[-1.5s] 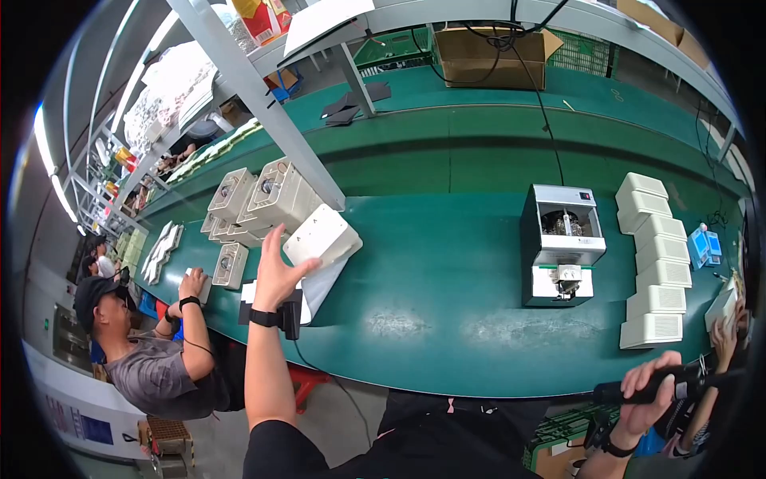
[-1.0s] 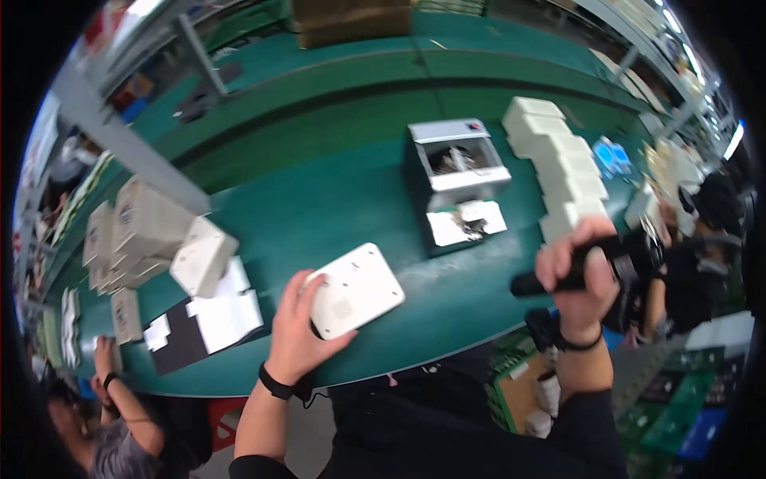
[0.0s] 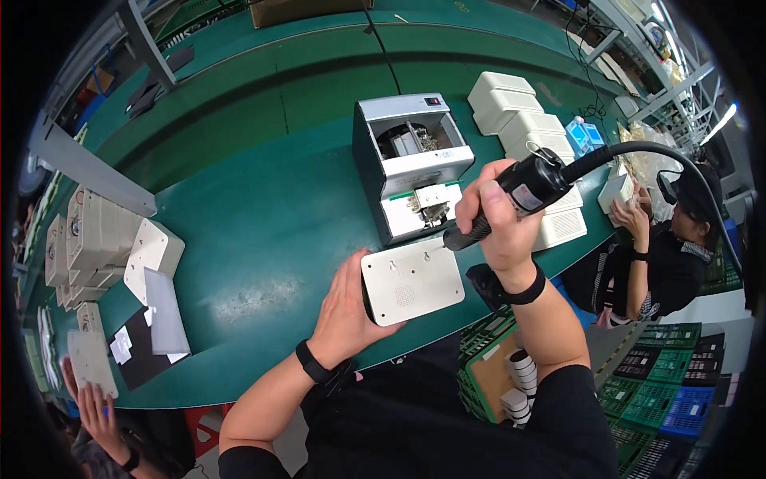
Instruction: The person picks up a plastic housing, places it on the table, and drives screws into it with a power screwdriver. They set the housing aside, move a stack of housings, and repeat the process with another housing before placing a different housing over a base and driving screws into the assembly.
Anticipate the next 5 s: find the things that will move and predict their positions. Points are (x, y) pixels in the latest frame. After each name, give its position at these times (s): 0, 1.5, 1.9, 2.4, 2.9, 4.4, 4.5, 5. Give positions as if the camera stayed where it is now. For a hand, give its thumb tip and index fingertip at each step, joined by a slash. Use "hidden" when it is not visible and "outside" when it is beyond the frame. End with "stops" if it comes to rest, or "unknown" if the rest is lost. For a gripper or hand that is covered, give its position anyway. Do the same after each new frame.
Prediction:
black power screwdriver: (512, 199) (500, 227) (489, 229) (529, 189) (481, 215) (549, 221) (545, 182) (538, 174)
white plastic housing: (412, 281) (426, 275) (426, 273) (450, 272) stops
left hand: (401, 319)/(366, 249) (413, 308)/(385, 245) (414, 307)/(384, 246) (433, 304)/(407, 238) stops
right hand: (482, 186)/(479, 179) (474, 221)/(469, 206) (458, 233)/(456, 210) (530, 168)/(501, 159) (449, 212)/(449, 195) (582, 203)/(543, 175) (556, 146)/(524, 135) (564, 143)/(526, 136)

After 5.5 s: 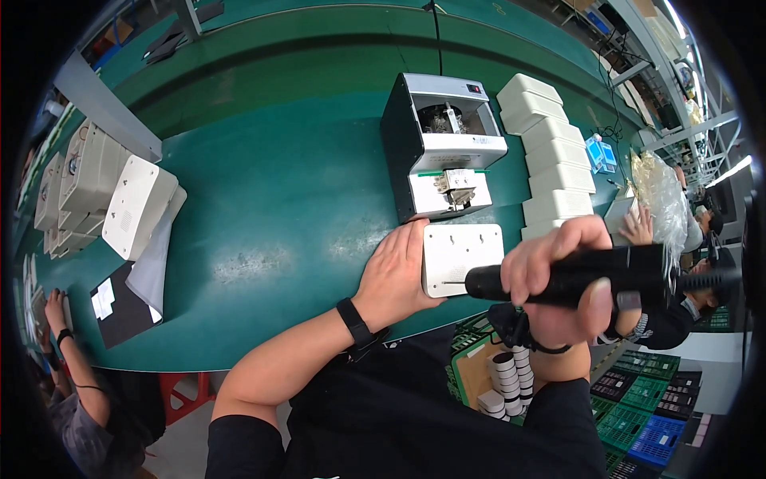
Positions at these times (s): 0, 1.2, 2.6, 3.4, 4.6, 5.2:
black power screwdriver: (574, 278) (513, 295) (546, 275) (543, 268) (536, 276) (576, 273)
white plastic housing: (462, 259) (461, 260) (413, 261) (412, 256) (411, 257) (402, 265)
left hand: (444, 289)/(426, 219) (435, 294)/(425, 222) (390, 300)/(360, 230) (390, 298)/(364, 234) (391, 300)/(364, 231) (400, 296)/(369, 234)
right hand: (612, 287)/(561, 245) (492, 319)/(488, 270) (536, 285)/(521, 251) (542, 288)/(522, 246) (532, 310)/(511, 253) (628, 289)/(586, 242)

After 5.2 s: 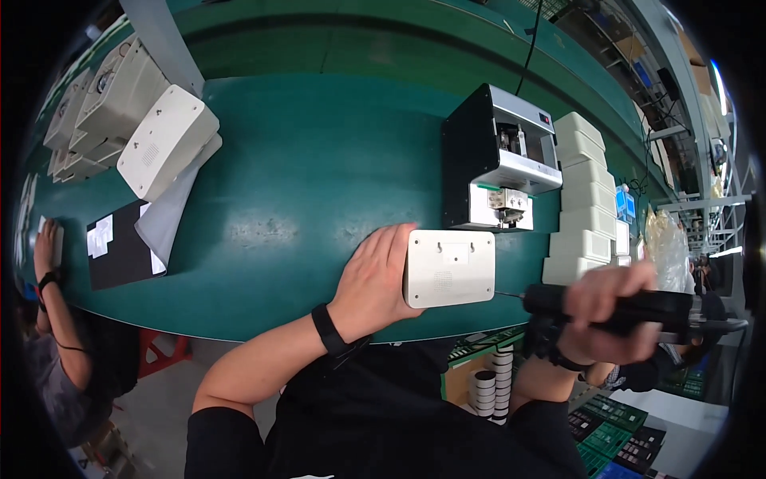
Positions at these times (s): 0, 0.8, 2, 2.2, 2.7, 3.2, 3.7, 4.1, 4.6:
black power screwdriver: (610, 308) (611, 338) (573, 322) (571, 316) (604, 308) (583, 321) (595, 333) (631, 249) (618, 232)
white plastic housing: (450, 268) (512, 312) (588, 299) (596, 293) (596, 293) (596, 293) hidden hidden hidden
white plastic housing: hidden hidden hidden hidden (143, 139) (135, 135) (302, 229) (459, 271) (453, 266)
left hand: (426, 297)/(412, 229) (468, 286)/(442, 264) (540, 308)/(546, 253) (535, 310)/(541, 255) (338, 290)/(313, 252) (167, 177)/(103, 147) (280, 282)/(232, 195) (414, 310)/(423, 221) (411, 306)/(414, 220)
right hand: (650, 328)/(622, 282) (621, 325)/(609, 311) (563, 308)/(589, 309) (562, 305)/(588, 305) (598, 294)/(615, 300) (577, 303)/(597, 306) (607, 304)/(605, 300) (629, 215)/(625, 211) (606, 196)/(597, 193)

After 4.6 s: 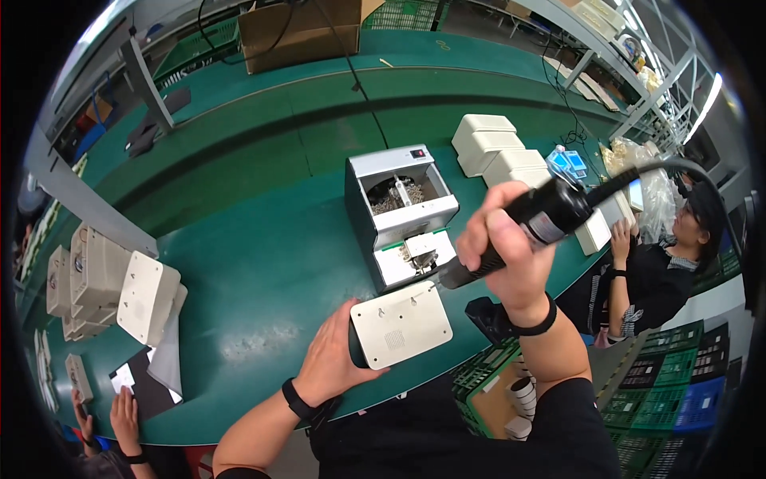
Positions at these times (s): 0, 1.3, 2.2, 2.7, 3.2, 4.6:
black power screwdriver: (517, 235) (497, 249) (503, 247) (414, 288) (396, 281) (460, 291)
left hand: (385, 369)/(354, 300) (399, 360)/(368, 295) (387, 364)/(357, 301) (390, 364)/(360, 300) (389, 364)/(363, 301) (380, 367)/(355, 303)
right hand: (482, 211)/(479, 209) (494, 241)/(477, 216) (491, 228)/(479, 215) (367, 308)/(378, 269) (342, 296)/(354, 266) (424, 293)/(436, 277)

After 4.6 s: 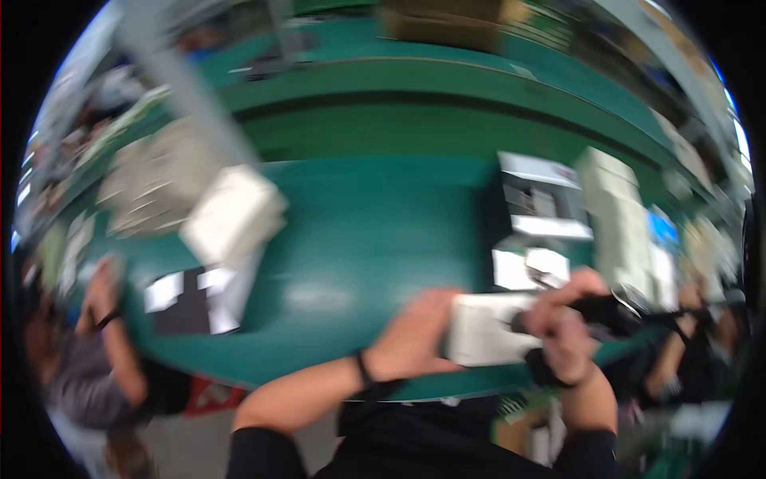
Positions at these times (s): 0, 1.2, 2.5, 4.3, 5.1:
black power screwdriver: (580, 316) (596, 309) (546, 381) (624, 354) (659, 338)
white plastic housing: (493, 328) (504, 329) (492, 329) hidden (534, 334)
right hand: (553, 306)/(563, 296) (575, 305)/(584, 285) (512, 400)/(532, 352) (623, 354)/(617, 330) (670, 333)/(651, 310)

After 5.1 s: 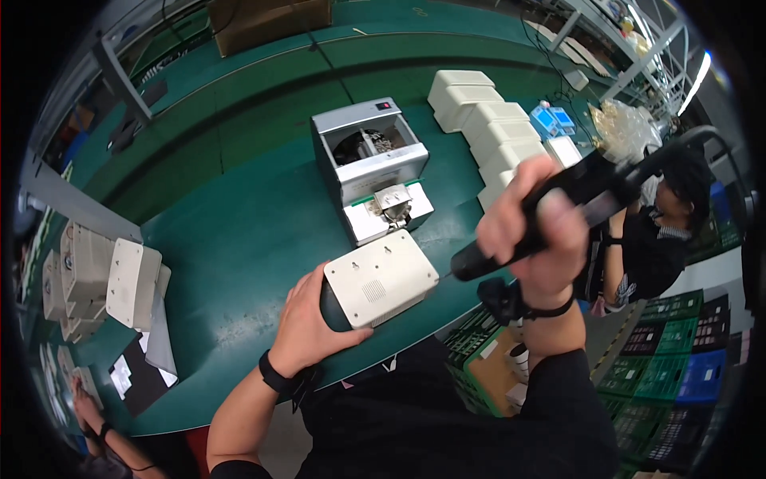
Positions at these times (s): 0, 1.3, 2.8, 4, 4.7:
black power screwdriver: (539, 218) (604, 294) (489, 173) (477, 156) (458, 221)
white plastic housing: (381, 279) (541, 214) (541, 214) (541, 214) hidden
white plastic housing: (133, 284) (133, 284) (376, 289) (404, 280) (405, 278)
left hand: (360, 328)/(328, 264) (416, 266)/(391, 222) (365, 337)/(325, 259) (388, 322)/(359, 254) (393, 318)/(361, 251)
right hand: (546, 205)/(513, 191) (617, 287)/(605, 268) (464, 150)/(455, 148) (463, 136)/(452, 136) (427, 224)/(433, 210)

